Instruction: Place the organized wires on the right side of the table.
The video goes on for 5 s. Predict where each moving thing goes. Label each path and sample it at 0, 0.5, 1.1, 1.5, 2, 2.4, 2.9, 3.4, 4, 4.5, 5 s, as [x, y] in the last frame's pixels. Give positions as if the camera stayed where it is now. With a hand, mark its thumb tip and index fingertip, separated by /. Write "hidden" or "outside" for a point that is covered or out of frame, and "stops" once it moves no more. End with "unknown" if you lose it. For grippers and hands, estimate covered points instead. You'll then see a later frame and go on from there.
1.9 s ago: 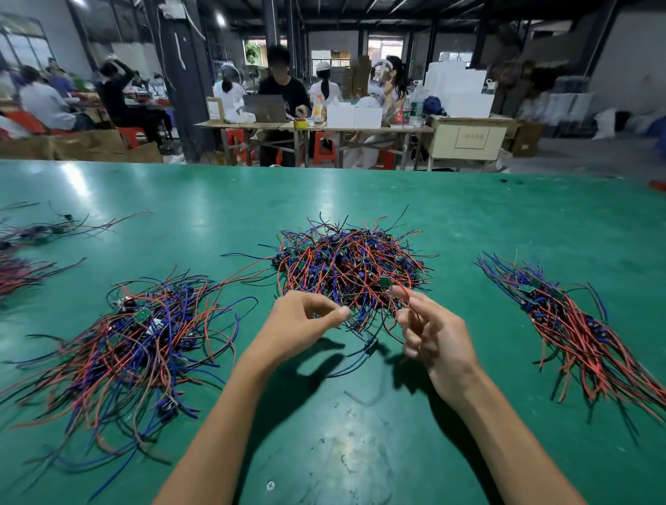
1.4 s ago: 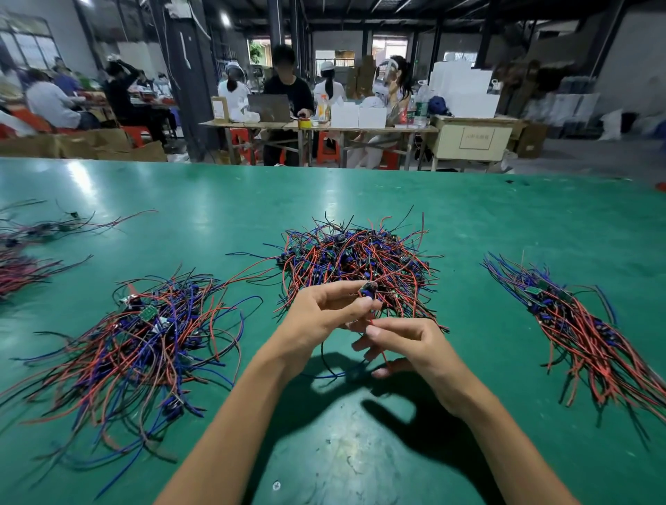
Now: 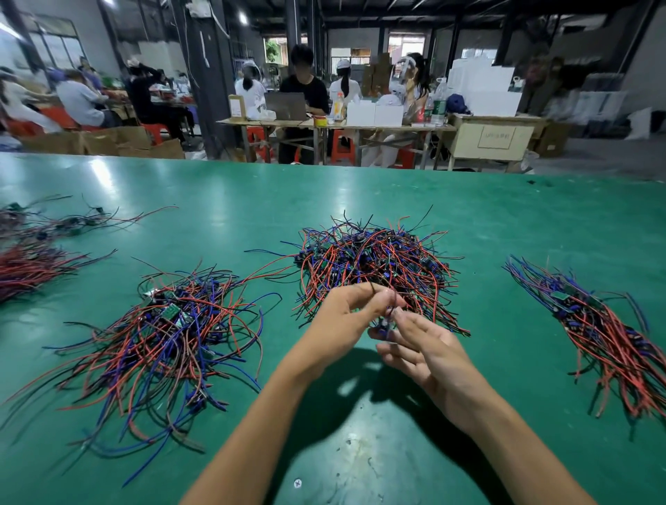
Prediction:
small circuit board with red and blue wires: hidden hidden [288, 269] [351, 248] [375, 299] [380, 308] [363, 331] [374, 303] [379, 293] [207, 267] hidden
left hand: [383, 293]/[396, 305] [241, 290]/[217, 255] [290, 263]/[290, 266] [357, 241]/[353, 255] [417, 326]/[406, 331] [346, 283]/[375, 303] [364, 296]/[374, 293] [371, 287]/[379, 286] [387, 300]/[391, 279] [215, 271]/[220, 257] [263, 293]/[245, 291]
right hand: [395, 315]/[380, 313] [377, 327]/[365, 331] [376, 332]/[364, 334] [381, 330]/[380, 317] [398, 333]/[387, 297] [407, 307]/[394, 301] [376, 342]/[361, 328] [380, 327]/[383, 315] [398, 310]/[389, 308] [402, 318]/[379, 318] [374, 336]/[366, 337]

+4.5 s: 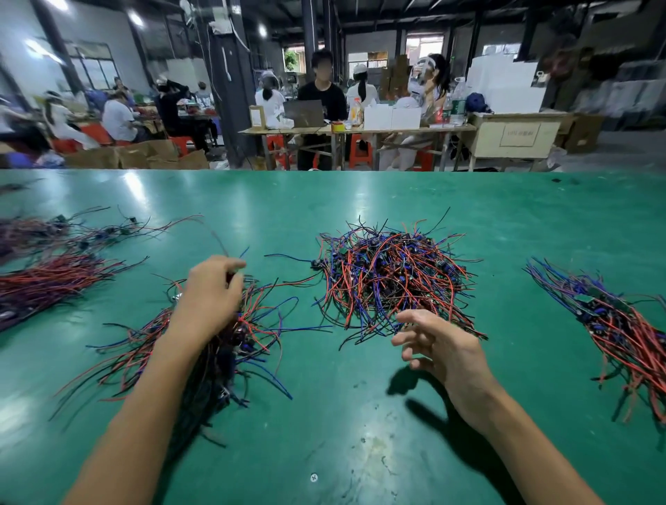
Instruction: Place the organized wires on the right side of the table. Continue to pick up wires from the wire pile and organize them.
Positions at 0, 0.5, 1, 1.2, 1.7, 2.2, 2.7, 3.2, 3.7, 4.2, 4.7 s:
small circuit board with red and blue wires: [316, 264] [316, 264] [317, 265] [335, 261] [411, 289] [417, 300] [410, 305] [404, 309] [389, 305] [388, 307] [391, 314]
small circuit board with blue and black wires: hidden hidden hidden hidden hidden hidden [418, 304] [422, 313] [447, 305] [469, 304] [459, 308]
left hand: [236, 277]/[241, 263] [282, 297]/[264, 295] [317, 268]/[312, 273] [331, 256]/[332, 264] [417, 314]/[416, 313] [385, 296]/[394, 291] [402, 310]/[407, 297] [402, 313]/[411, 296] [387, 309]/[398, 290] [386, 312]/[403, 293] [386, 315]/[404, 298]
right hand: [414, 320]/[392, 321] [387, 339]/[380, 339] [386, 340]/[378, 342] [386, 337]/[378, 339] [401, 337]/[415, 292] [433, 310]/[422, 300] [421, 316]/[416, 299] [423, 308]/[411, 299] [448, 296]/[436, 291] [471, 298]/[445, 286] [464, 303]/[432, 279]

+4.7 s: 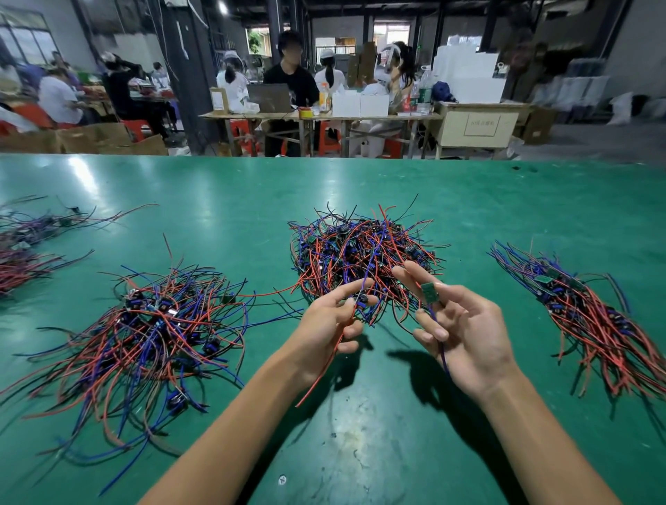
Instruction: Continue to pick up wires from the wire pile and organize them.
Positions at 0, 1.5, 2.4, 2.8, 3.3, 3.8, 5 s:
left hand: [356, 304]/[374, 285] [221, 296]/[218, 281] [122, 247]/[120, 241] [99, 262]/[83, 245] [260, 295]/[255, 296] [230, 307]/[239, 285] [376, 321]/[379, 309]
right hand: [434, 287]/[402, 265] [383, 306]/[370, 309] [385, 314]/[370, 319] [377, 324]/[366, 312] [339, 333]/[338, 321] [384, 326]/[375, 297] [450, 266]/[442, 246]

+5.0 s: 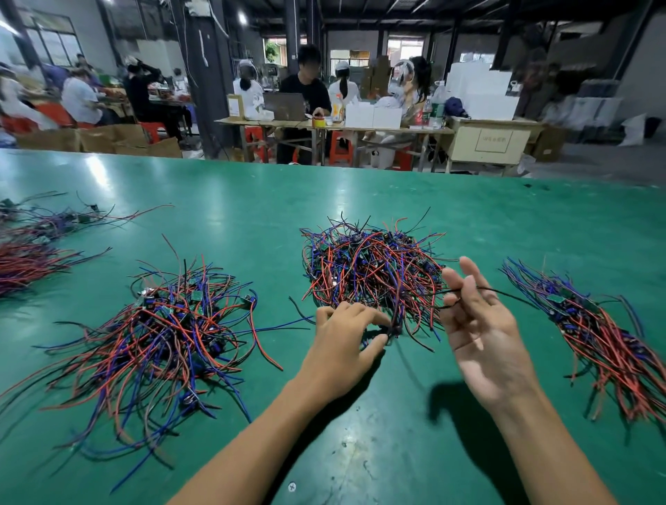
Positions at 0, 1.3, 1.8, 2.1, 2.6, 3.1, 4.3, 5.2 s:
small circuit board with red and blue wires: hidden [345, 271] [295, 259] [334, 299] hidden hidden hidden hidden
small circuit board with red and blue wires: hidden [352, 348] [352, 359] [352, 359] [396, 330] [390, 339] [397, 324] [172, 275]
left hand: [388, 332]/[392, 320] [342, 262]/[349, 271] [295, 264]/[291, 269] [316, 287]/[298, 269] [401, 315]/[410, 331] [391, 318]/[397, 318] [372, 294]/[374, 305] [174, 266]/[167, 260]
right hand: [466, 281]/[459, 261] [383, 342]/[382, 344] [381, 364]/[400, 373] [408, 335]/[413, 346] [396, 312]/[389, 326] [396, 336]/[371, 320] [403, 311]/[395, 294] [348, 347]/[354, 346]

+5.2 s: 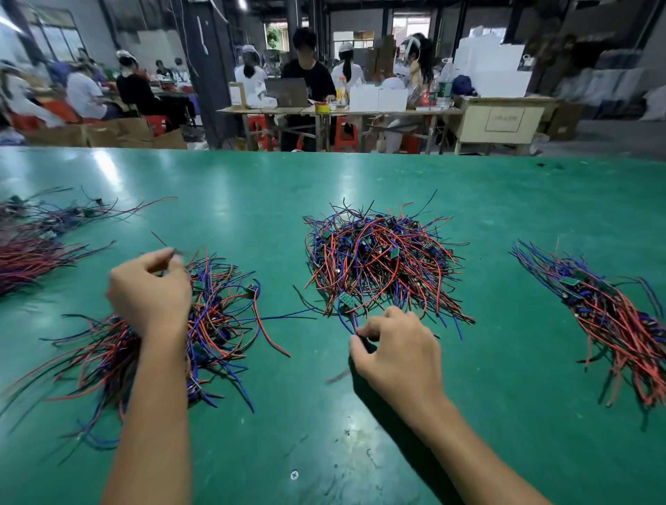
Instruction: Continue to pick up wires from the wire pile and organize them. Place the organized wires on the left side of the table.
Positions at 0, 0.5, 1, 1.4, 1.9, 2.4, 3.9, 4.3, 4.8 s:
small circuit board with red and blue wires: [366, 339] [390, 303] [307, 262] [200, 245] hidden hidden hidden hidden hidden
small circuit board with red and blue wires: hidden hidden hidden [378, 336] [385, 306] [197, 270] hidden hidden hidden
left hand: [173, 257]/[166, 251] [367, 287]/[367, 264] [306, 238]/[320, 245] [203, 236]/[198, 223] [378, 297]/[387, 290] [203, 268]/[202, 266] [210, 252]/[216, 224] [268, 271]/[279, 260] [343, 303]/[350, 291]
right hand: [351, 334]/[358, 333] [416, 310]/[404, 300] [402, 302]/[412, 283] [370, 334]/[377, 338] [393, 315]/[390, 315] [390, 317]/[381, 305] [394, 324]/[381, 322] [391, 326]/[380, 328] [389, 326]/[378, 327]

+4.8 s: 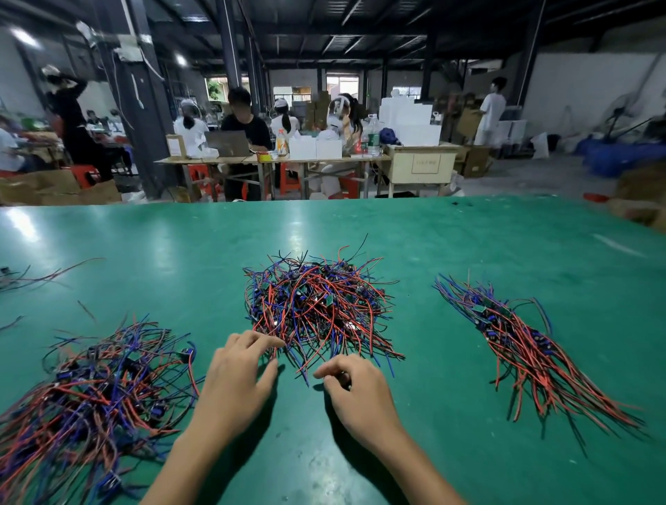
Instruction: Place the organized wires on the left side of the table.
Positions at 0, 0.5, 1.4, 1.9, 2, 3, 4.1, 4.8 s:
small circuit board with red and blue wires: hidden hidden hidden hidden hidden [337, 353] [332, 368] [323, 382]
left hand: [279, 358]/[286, 344] [280, 370]/[290, 359] [287, 364]/[296, 352] [289, 368]/[302, 357] [290, 368]/[302, 355] [319, 363]/[324, 353] [331, 376]/[338, 353] [326, 358]/[339, 364]
right hand: [325, 375]/[314, 378] [346, 361]/[348, 337] [354, 332]/[355, 336] [376, 327]/[375, 332] [379, 321]/[376, 330] [347, 331]/[331, 365] [326, 353]/[316, 341] [327, 345]/[312, 348]

